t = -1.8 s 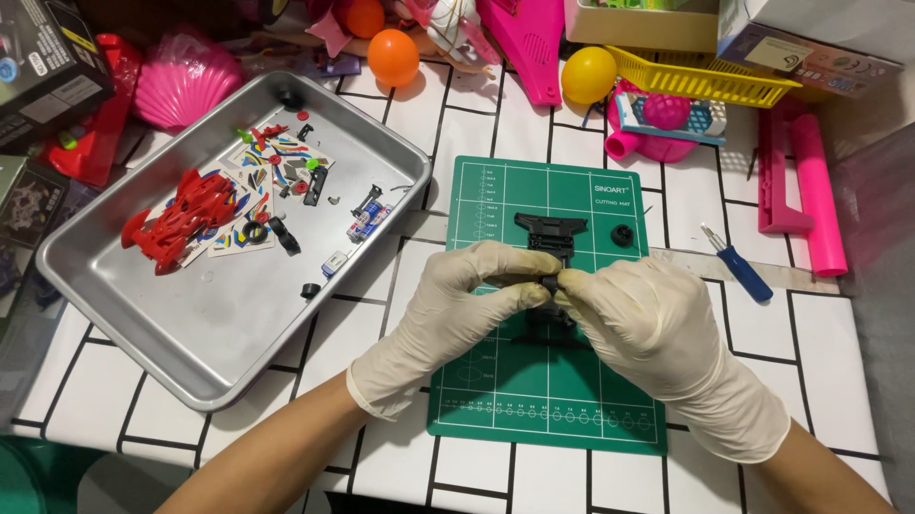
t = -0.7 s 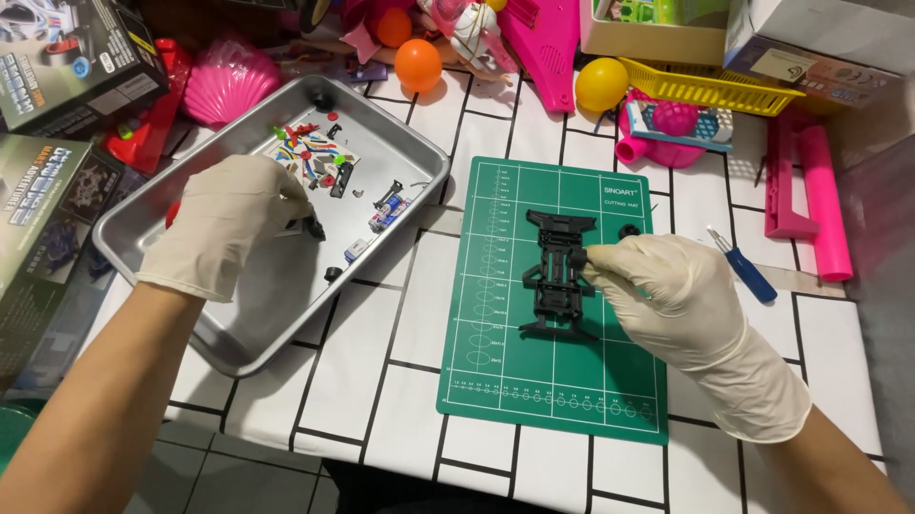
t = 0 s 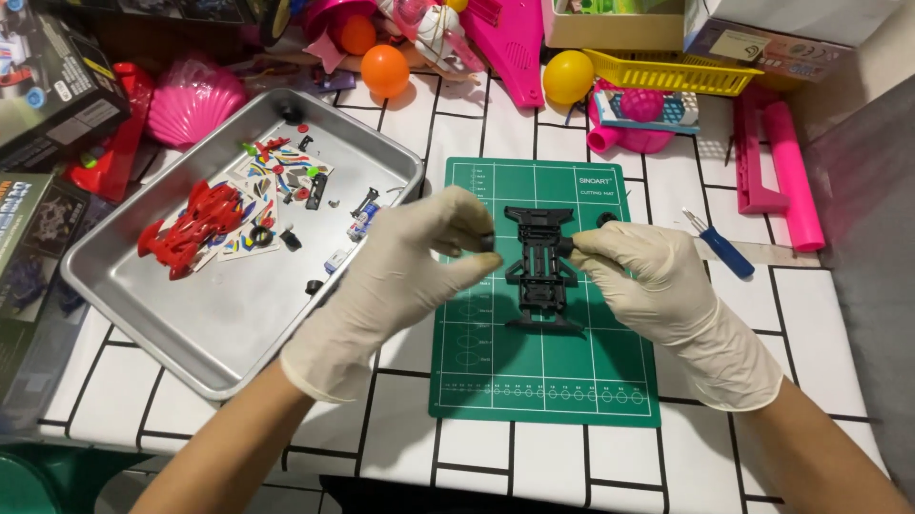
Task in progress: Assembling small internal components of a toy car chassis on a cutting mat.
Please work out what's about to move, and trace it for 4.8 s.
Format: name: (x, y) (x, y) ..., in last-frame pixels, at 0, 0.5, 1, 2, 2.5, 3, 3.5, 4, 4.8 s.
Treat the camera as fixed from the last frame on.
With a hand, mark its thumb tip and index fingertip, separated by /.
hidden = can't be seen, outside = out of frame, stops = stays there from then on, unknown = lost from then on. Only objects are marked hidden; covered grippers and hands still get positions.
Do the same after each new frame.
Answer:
black toy wheel with metal axle: (565, 247) (557, 263) (555, 266) (557, 275) (556, 275) (558, 273) (557, 274) (555, 278) (553, 283)
small black wheel piece: (486, 241) (535, 254) (544, 254) (549, 265) (548, 263) (553, 261) (554, 258) (548, 263) (543, 268)
left hand: (499, 267)/(489, 234) (543, 280)/(541, 234) (548, 274)/(548, 237) (554, 286)/(557, 252) (554, 285)/(555, 248) (556, 285)/(557, 247) (550, 290)/(557, 252) (547, 294)/(555, 258) (550, 299)/(548, 264)
right hand: (571, 253)/(572, 249) (568, 261)/(566, 261) (566, 267)/(563, 269) (571, 272)/(563, 282) (568, 279)/(561, 283) (571, 271)/(563, 278) (566, 279)/(569, 279) stops

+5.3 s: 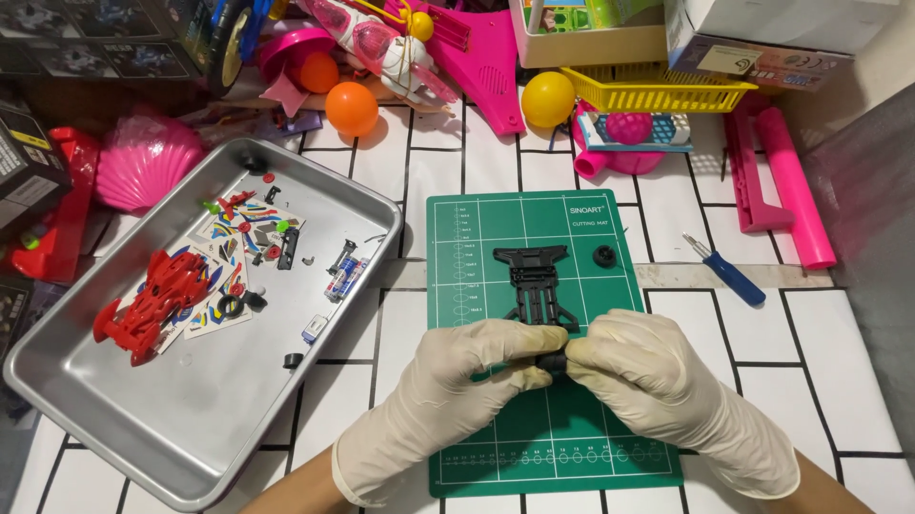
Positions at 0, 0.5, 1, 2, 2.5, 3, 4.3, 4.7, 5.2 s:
right hand: (568, 361)/(572, 368) (561, 348)/(565, 348) (568, 360)/(570, 362) (564, 364)/(569, 366) (563, 362)/(566, 361) (565, 369)/(565, 364) (559, 365)/(565, 370) (560, 367)/(561, 368) (559, 360)/(562, 343)

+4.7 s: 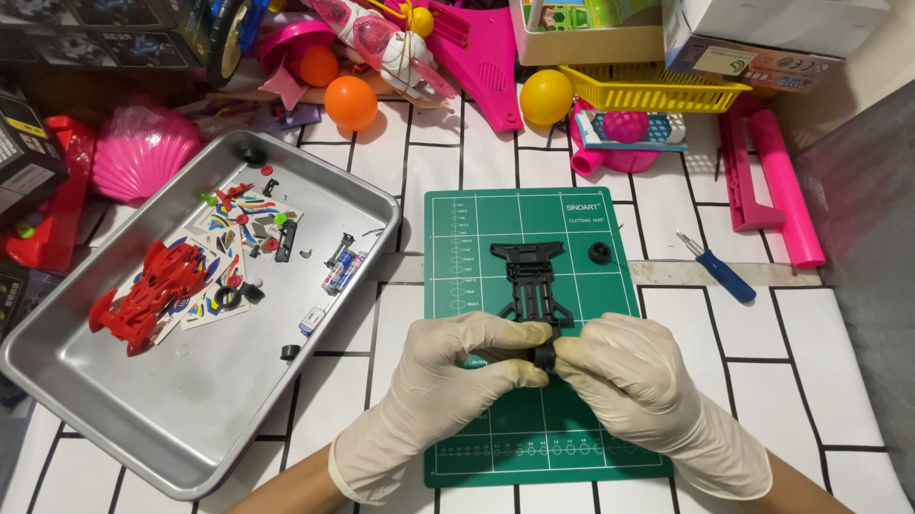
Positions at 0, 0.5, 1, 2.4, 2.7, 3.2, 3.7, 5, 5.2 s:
black toy wheel with metal axle: (546, 357) (546, 339) (546, 338) (544, 352) (545, 353) (543, 358) stops
left hand: (547, 382)/(535, 345) (544, 363)/(540, 319) (538, 358)/(543, 319) (539, 372)/(542, 334) (539, 371)/(542, 336) (536, 377)/(540, 342) (536, 376)/(542, 339) (540, 382)/(540, 343) (541, 384)/(541, 345)
right hand: (555, 357)/(556, 358) (554, 351)/(558, 334) (557, 335)/(563, 334) (551, 350)/(559, 351) (552, 351)/(556, 350) (550, 358)/(557, 356) (549, 361)/(554, 357) (548, 362)/(552, 363) (548, 364)/(552, 365)

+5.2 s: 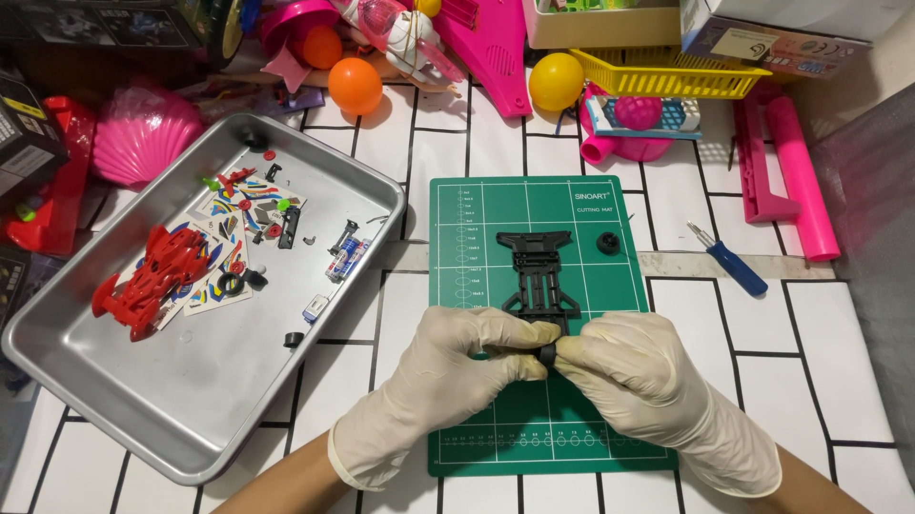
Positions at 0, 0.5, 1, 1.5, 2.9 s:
black toy wheel with metal axle: (548, 354) (547, 355) (550, 333) (550, 331) (547, 318)
small black wheel piece: (539, 353) (538, 353) (539, 331) (538, 331) (536, 317)
left hand: (547, 376)/(548, 336) (544, 376)/(545, 337) (542, 349)/(547, 314) (543, 351)/(546, 313) (540, 334)/(547, 295)
right hand: (554, 356)/(558, 357) (550, 356)/(554, 354) (555, 341)/(559, 325) (565, 337)/(567, 332) (575, 337)/(583, 319)

